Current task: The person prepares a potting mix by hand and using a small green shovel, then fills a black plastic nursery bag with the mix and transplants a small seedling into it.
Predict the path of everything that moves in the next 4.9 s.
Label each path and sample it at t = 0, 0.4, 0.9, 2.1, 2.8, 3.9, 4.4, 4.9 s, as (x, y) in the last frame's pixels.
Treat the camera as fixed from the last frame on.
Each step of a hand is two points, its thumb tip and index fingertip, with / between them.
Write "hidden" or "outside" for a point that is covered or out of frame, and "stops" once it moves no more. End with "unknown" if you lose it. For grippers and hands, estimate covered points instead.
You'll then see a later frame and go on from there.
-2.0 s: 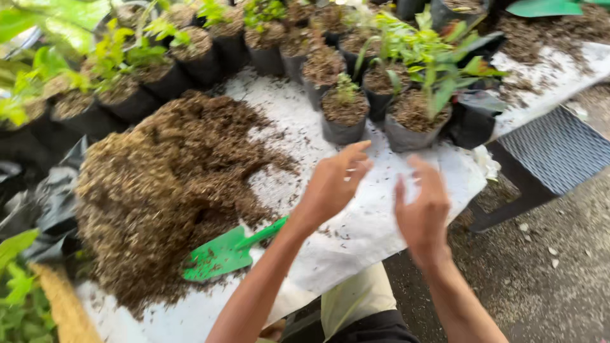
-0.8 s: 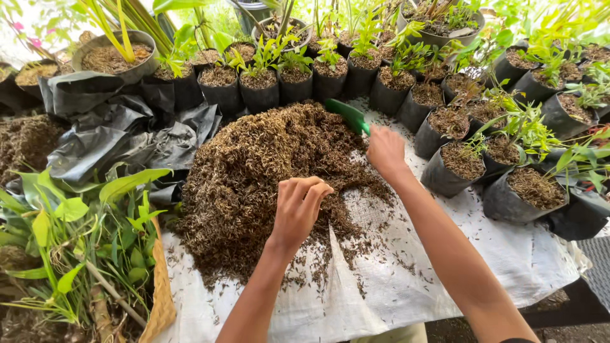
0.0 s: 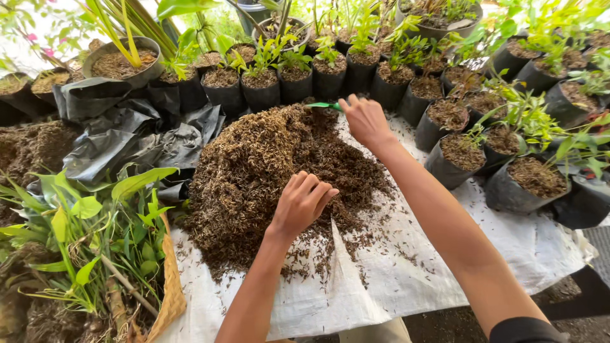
small green shovel: (332, 106) (368, 134) (361, 129) (363, 165) (376, 162) (354, 176) (374, 154) (427, 260)
left hand: (336, 190)/(328, 192) (334, 190)/(324, 192) (334, 194)/(322, 201) (341, 189)/(341, 177) (333, 186)/(332, 172) (321, 182)/(326, 177) (317, 179)/(322, 174) (392, 319)/(388, 299)
right hand: (354, 115)/(342, 104) (388, 148)/(385, 140) (372, 145)/(378, 139) (358, 184)/(364, 191) (379, 168)/(379, 167) (355, 182)/(358, 197) (402, 181)/(411, 172) (468, 271)/(460, 259)

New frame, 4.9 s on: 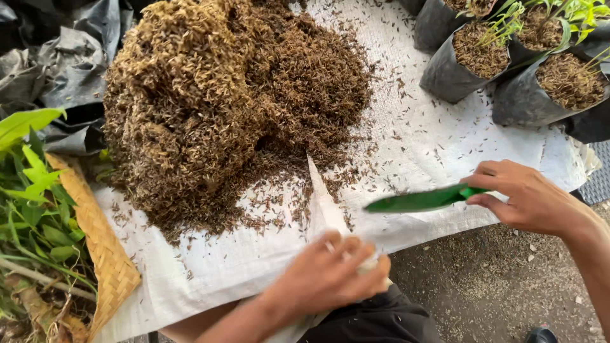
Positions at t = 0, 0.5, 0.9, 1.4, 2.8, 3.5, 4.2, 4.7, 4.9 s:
small green shovel: (427, 199) (336, 131) (404, 167) (363, 128) (412, 95) (348, 43) (359, 49) (336, 64) (368, 30)
left hand: (389, 281)/(385, 260) (367, 245)/(374, 248) (366, 259)/(366, 264) (339, 293)/(332, 279) (333, 68)/(332, 65) (336, 71)/(339, 66) (342, 89)/(347, 85) (346, 97)/(352, 90) (347, 97)/(348, 93)
right hand: (469, 203)/(460, 190) (378, 125)/(374, 115) (451, 161)/(439, 156) (409, 124)/(402, 119) (427, 129)/(426, 137) (366, 75)/(378, 77) (378, 83)/(377, 80) (376, 91)/(369, 75) (390, 68)/(387, 62)

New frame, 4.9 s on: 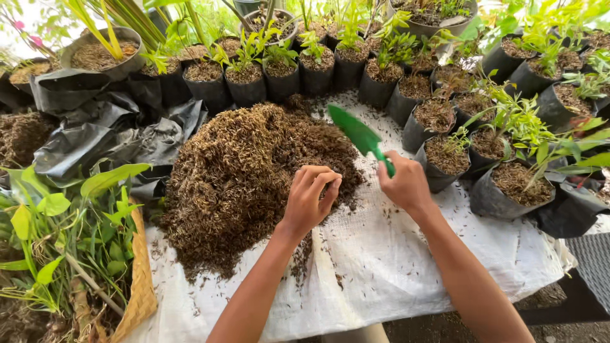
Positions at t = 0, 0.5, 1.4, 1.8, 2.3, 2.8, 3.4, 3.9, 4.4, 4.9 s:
small green shovel: (363, 138) (349, 170) (341, 152) (350, 148) (350, 148) (350, 148) (350, 148) (350, 148) (350, 148) (390, 174)
black plastic nursery bag: hidden hidden hidden hidden hidden hidden (377, 162) (366, 183) (334, 156) (314, 149)
left hand: (340, 182)/(341, 179) (335, 176)/(336, 174) (324, 175)/(330, 177) (157, 128)/(151, 114) (118, 172)/(116, 159) (137, 134)/(124, 129) (354, 169)/(368, 148) (343, 171)/(341, 172) (304, 159)/(306, 163) (288, 155)/(285, 158)
right hand: (379, 165)/(378, 160) (351, 186)/(349, 196) (358, 181)/(367, 171) (202, 130)/(196, 139) (164, 174)/(161, 176) (141, 113)/(138, 119) (362, 129)/(369, 140) (376, 161)/(369, 144) (374, 171)/(382, 163) (428, 203)/(424, 211)

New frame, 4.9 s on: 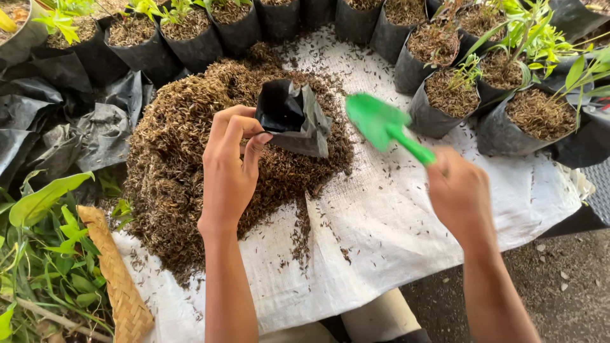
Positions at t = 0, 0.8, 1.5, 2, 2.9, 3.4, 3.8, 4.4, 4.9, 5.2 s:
small green shovel: (389, 129) (347, 138) (459, 132) (406, 113) (393, 91) (366, 111) (372, 109) (392, 112) (377, 121) (397, 105)
black plastic nursery bag: (294, 118) (298, 132) (347, 160) (352, 156) (353, 141) (361, 156) (366, 154) (370, 153) (359, 154) (370, 153)
left hand: (262, 131)/(258, 136) (273, 138)/(267, 140) (318, 160)/(323, 155) (324, 153)/(327, 148) (323, 148)/(324, 146) (350, 157)/(341, 152) (367, 172)/(357, 167) (376, 192)/(361, 155) (324, 167)/(328, 169) (384, 202)/(359, 161)
right hand: (437, 158)/(431, 166) (357, 165)/(362, 154) (523, 136)/(511, 138) (425, 84)/(427, 106) (436, 60)/(425, 53) (388, 68)/(383, 55) (385, 79)/(370, 59) (413, 88)/(386, 57) (381, 102)/(367, 71) (433, 83)/(411, 53)

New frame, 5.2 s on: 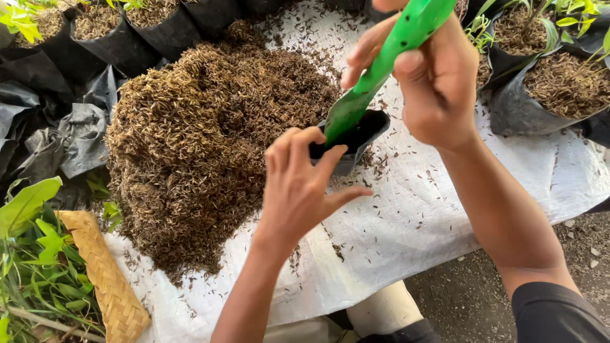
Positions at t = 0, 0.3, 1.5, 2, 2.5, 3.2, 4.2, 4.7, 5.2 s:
small green shovel: (367, 88) (380, 93) (375, 116) (477, 151) (356, 128) (414, 100) (363, 159) (357, 154) (363, 147)
black plastic nursery bag: (353, 141) (347, 140) (346, 164) (341, 171) (326, 183) (335, 174) (341, 180) stops
left hand: (368, 197)/(342, 149) (323, 164)/(315, 158) (337, 193)/(321, 183) (335, 215)/(321, 211) (320, 213)/(315, 195) (314, 206)/(318, 204) (322, 206)/(321, 203) (281, 184)/(303, 174) (361, 223)/(330, 185)
right hand: (399, 60)/(376, 18) (396, 59)/(371, 17) (406, 62)/(407, 51) (592, 159)/(606, 159) (398, 121)/(408, 121) (483, 78)/(471, 91) (378, 144)/(397, 119) (372, 127)/(421, 107) (375, 117)/(360, 107)

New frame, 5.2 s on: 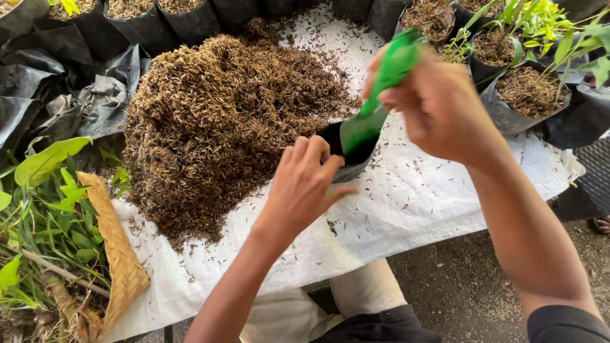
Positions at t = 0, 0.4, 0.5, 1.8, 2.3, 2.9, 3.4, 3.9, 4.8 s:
small green shovel: (372, 110) (371, 112) (360, 121) (371, 133) (453, 147) (414, 159) (352, 123) (355, 114) (373, 111)
black plastic nursery bag: (344, 155) (344, 157) (346, 162) (357, 161) (345, 184) (339, 196) (341, 197) (340, 171) (332, 153)
left hand: (359, 194)/(333, 161) (322, 163)/(313, 165) (326, 168)/(308, 164) (333, 159)/(323, 159) (345, 223)/(333, 218) (335, 236)/(331, 233) (351, 222)/(339, 192) (327, 131)/(326, 131) (300, 129)/(299, 106)
right hand: (383, 84)/(372, 78) (382, 72)/(381, 68) (362, 97)/(359, 91) (373, 116)/(381, 104) (545, 123)/(547, 135) (458, 131)/(463, 141) (390, 101)/(391, 112) (392, 101)/(395, 106) (400, 86)/(416, 86)

